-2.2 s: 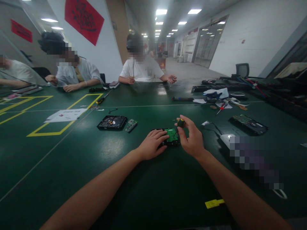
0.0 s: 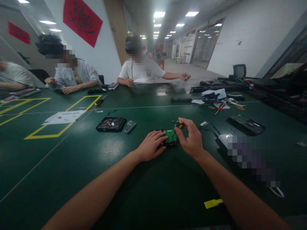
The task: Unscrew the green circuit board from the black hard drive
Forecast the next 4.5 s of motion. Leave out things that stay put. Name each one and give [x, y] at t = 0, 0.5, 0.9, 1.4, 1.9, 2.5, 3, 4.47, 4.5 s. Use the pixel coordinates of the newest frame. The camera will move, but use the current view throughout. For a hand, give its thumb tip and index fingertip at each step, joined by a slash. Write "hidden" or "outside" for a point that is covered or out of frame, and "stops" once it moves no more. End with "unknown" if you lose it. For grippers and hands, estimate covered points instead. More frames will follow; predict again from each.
right hand: [177, 129]/[178, 118] [180, 123]/[176, 119] [180, 118]/[181, 121] [178, 114]/[172, 117] [177, 116]/[174, 124] [176, 115]/[174, 121] [176, 117]/[177, 121] [181, 116]/[181, 119] [181, 116]/[181, 119]

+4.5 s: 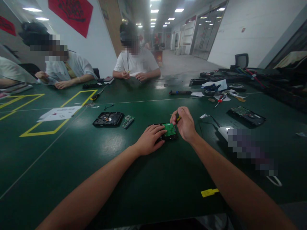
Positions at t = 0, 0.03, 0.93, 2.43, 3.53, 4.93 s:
yellow and black screwdriver: [177, 119] [177, 119] [175, 119] stops
right hand: [179, 108]/[179, 111] [179, 108]/[179, 112] [179, 108]/[178, 112] [170, 110]/[167, 111] [171, 110]/[179, 112] [173, 113]/[171, 110]

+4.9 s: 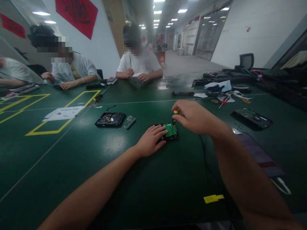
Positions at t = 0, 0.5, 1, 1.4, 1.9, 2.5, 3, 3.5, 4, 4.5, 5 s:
left hand: [165, 142]/[169, 131] [165, 142]/[169, 131] [165, 142]/[169, 131] [165, 142]/[169, 131] [165, 141]/[163, 123] [164, 142]/[167, 130] stops

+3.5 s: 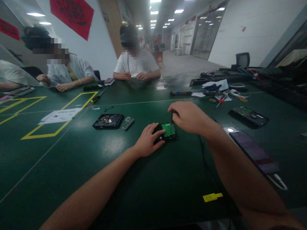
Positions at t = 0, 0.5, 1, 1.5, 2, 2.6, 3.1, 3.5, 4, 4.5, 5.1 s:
right hand: [174, 113]/[169, 113] [173, 115]/[168, 114] [171, 115]/[172, 112] [169, 113]/[168, 115] [168, 115]/[165, 115] [170, 114]/[168, 116] [171, 113]/[170, 115] [172, 115]/[170, 112] [173, 112]/[170, 114] [172, 114]/[170, 114] [170, 113]/[170, 115]

